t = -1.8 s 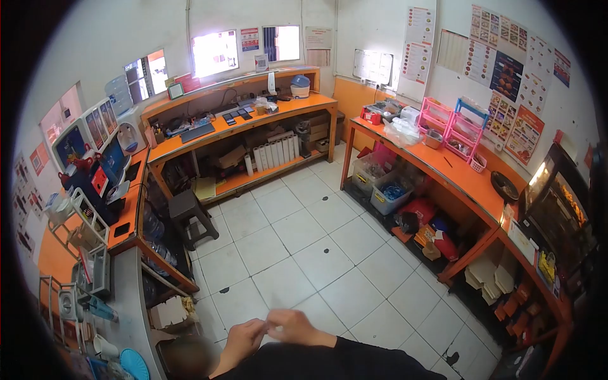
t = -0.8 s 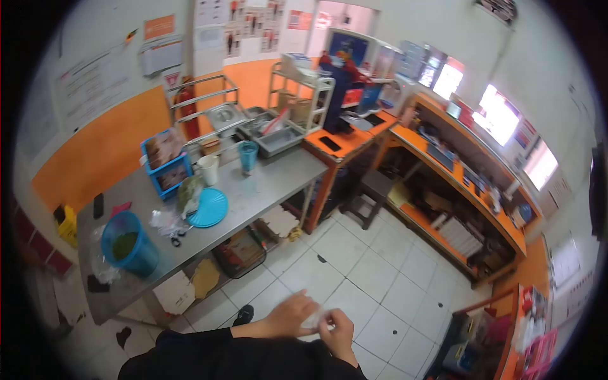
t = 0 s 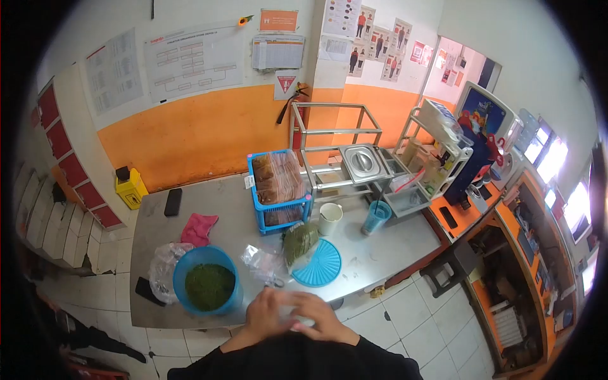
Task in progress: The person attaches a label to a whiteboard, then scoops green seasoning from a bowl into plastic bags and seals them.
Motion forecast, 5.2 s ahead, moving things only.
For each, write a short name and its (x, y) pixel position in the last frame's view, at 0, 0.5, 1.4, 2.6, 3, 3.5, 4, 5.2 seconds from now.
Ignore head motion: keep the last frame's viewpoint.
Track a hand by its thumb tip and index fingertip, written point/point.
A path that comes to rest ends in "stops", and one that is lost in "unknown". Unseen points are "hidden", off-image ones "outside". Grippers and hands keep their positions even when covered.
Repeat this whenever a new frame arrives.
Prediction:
small clear zip bag: (290, 313) (263, 261) (278, 256) (176, 295) (155, 271) (157, 264) (159, 264) (159, 268)
black long-handled spoon: hidden hidden hidden (208, 280) (219, 285) (229, 289) (206, 272) (209, 284)
steel pan lid: (362, 161) (361, 160) (363, 160) (348, 161) stops
left hand: (299, 319)/(283, 297) (263, 264)/(267, 258) (273, 253)/(281, 253) (189, 301)/(181, 277) (158, 280)/(164, 261) (156, 270)/(163, 251) (161, 271)/(164, 253) (168, 280)/(161, 256)
right hand: (293, 324)/(298, 317) (357, 163)/(360, 156) (360, 161)/(360, 153) (169, 302)/(177, 300) (189, 273)/(189, 265) (227, 288)/(231, 290) (215, 272)/(218, 273) (213, 285)/(222, 287)

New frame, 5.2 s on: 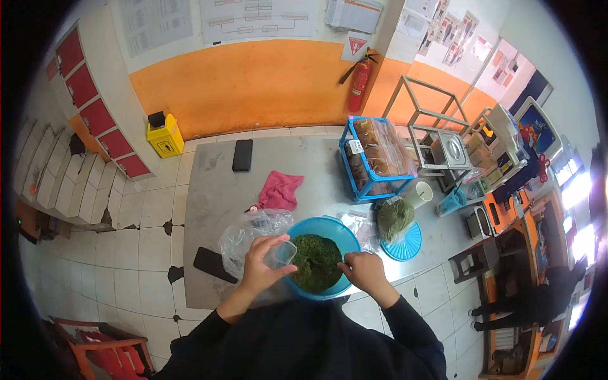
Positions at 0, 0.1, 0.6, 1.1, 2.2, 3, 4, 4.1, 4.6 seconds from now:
small clear zip bag: (281, 254) (282, 252) (309, 251) (310, 250) (313, 249) (304, 248) (316, 255) (314, 253) (286, 256)
black long-handled spoon: (331, 264) (335, 263) (345, 249) (347, 253) (328, 263) (328, 263) hidden hidden (330, 263)
left hand: (297, 268)/(285, 237) (299, 266)/(286, 235) (321, 265)/(312, 241) (320, 263)/(310, 237) (307, 249)/(306, 239) (299, 253)/(295, 246) (305, 251)/(306, 243) (310, 254)/(306, 238) (303, 268)/(290, 238)
right hand: (340, 266)/(350, 267) (346, 265)/(355, 266) (369, 265)/(376, 266) (364, 261)/(370, 257) (337, 257)/(339, 250) (336, 266)/(341, 255) (333, 251)/(332, 239) (330, 252)/(332, 240) (334, 259)/(337, 259)

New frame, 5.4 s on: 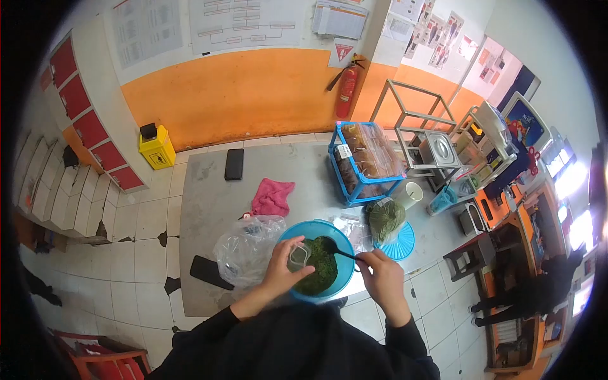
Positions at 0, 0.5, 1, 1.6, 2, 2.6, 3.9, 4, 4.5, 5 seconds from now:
small clear zip bag: (299, 256) (304, 254) (313, 249) (310, 253) (313, 258) (309, 269) (307, 278) (306, 278) (299, 283) (265, 254)
black long-handled spoon: (343, 254) (343, 250) hidden hidden hidden hidden (335, 273) stops
left hand: (313, 270)/(300, 238) (319, 268)/(304, 238) (302, 277)/(292, 260) (301, 272)/(298, 269) (305, 271)/(301, 269) (289, 279)/(287, 276) (290, 264)/(290, 262) (291, 264)/(291, 262) (293, 274)/(291, 273) (250, 253)/(252, 244)
right hand: (358, 265)/(357, 261) (366, 270)/(362, 258) (313, 266)/(311, 262) (324, 260)/(318, 237) (323, 258)/(321, 234) (302, 273)/(300, 246) (314, 268)/(316, 234) (313, 266)/(315, 233) (307, 276)/(307, 242) (320, 271)/(325, 244)

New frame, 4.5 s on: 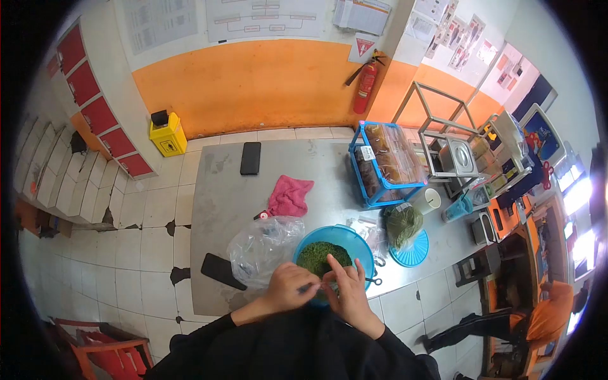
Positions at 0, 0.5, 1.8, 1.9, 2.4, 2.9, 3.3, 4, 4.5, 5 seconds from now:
small clear zip bag: (315, 288) (279, 253) (251, 263) (256, 259) stops
small clear zip bag: hidden hidden hidden hidden (373, 240) (386, 261) (392, 281) (380, 273) (384, 268) (390, 268)
left hand: (315, 284)/(314, 283) (266, 254)/(269, 245) (251, 270)/(242, 257) (245, 269)/(240, 260) (303, 268)/(307, 244) (374, 246)/(375, 252) (388, 275)/(385, 274) (385, 268)/(384, 264) (387, 268)/(385, 265) (378, 275)/(376, 270)
right hand: (329, 285)/(333, 253) (343, 282)/(352, 256) (266, 270)/(265, 261) (295, 264)/(292, 250) (378, 238)/(383, 239) (397, 279)/(403, 264) (404, 275)/(404, 272) (383, 271)/(390, 270) (384, 272)/(388, 267) (394, 272)/(398, 270)

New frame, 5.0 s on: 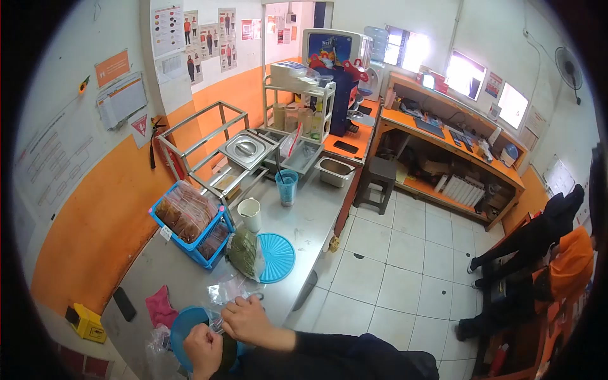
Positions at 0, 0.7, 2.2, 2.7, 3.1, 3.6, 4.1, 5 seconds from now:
small clear zip bag: (218, 323) (193, 342) (187, 348) (183, 348) (185, 351) (186, 355) (169, 366) hidden
left hand: (215, 335)/(208, 334) (208, 342)/(179, 327) (202, 350)/(176, 340) (200, 347)/(172, 340) (181, 352)/(182, 348) (183, 355)/(183, 354) (165, 367)/(163, 365) (183, 356)/(175, 347)
right hand: (223, 323)/(227, 318) (201, 355)/(195, 347) (211, 328)/(204, 325) (199, 340)/(194, 337) (187, 340)/(180, 339) (188, 346)/(164, 336) (204, 308)/(187, 292) (227, 286)/(227, 273)

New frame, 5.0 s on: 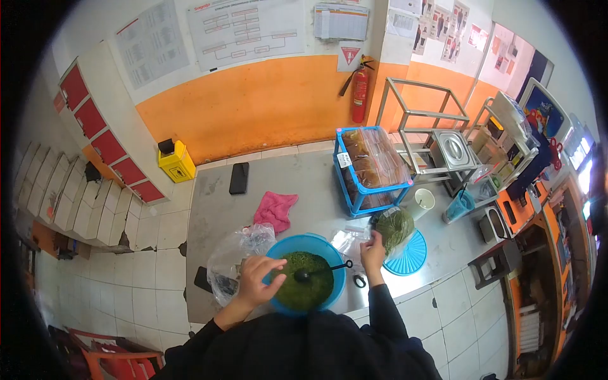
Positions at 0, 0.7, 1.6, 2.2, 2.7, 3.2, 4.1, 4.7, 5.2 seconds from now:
small clear zip bag: (359, 237) (297, 282) (291, 268) (287, 269) (289, 275) (289, 282) (259, 269) (265, 266) (283, 271)
black long-handled spoon: (323, 271) (323, 271) (323, 271) (323, 271) (323, 271) (323, 271) (294, 268) (303, 279) (304, 260)
left hand: (285, 277)/(284, 263) (302, 285)/(298, 274) (290, 279)/(291, 277) (290, 283)/(286, 285) (290, 289)/(284, 282) (300, 290)/(288, 259) (276, 278)/(256, 253) (281, 279)/(263, 250) (297, 280)/(284, 256)
right hand: (360, 245)/(369, 235) (308, 286)/(305, 276) (294, 283)/(300, 285) (296, 285)/(300, 282) (302, 281)/(308, 281) (290, 295)/(298, 289) (313, 274)/(315, 273) (316, 284)/(317, 280) (337, 272)/(334, 261)

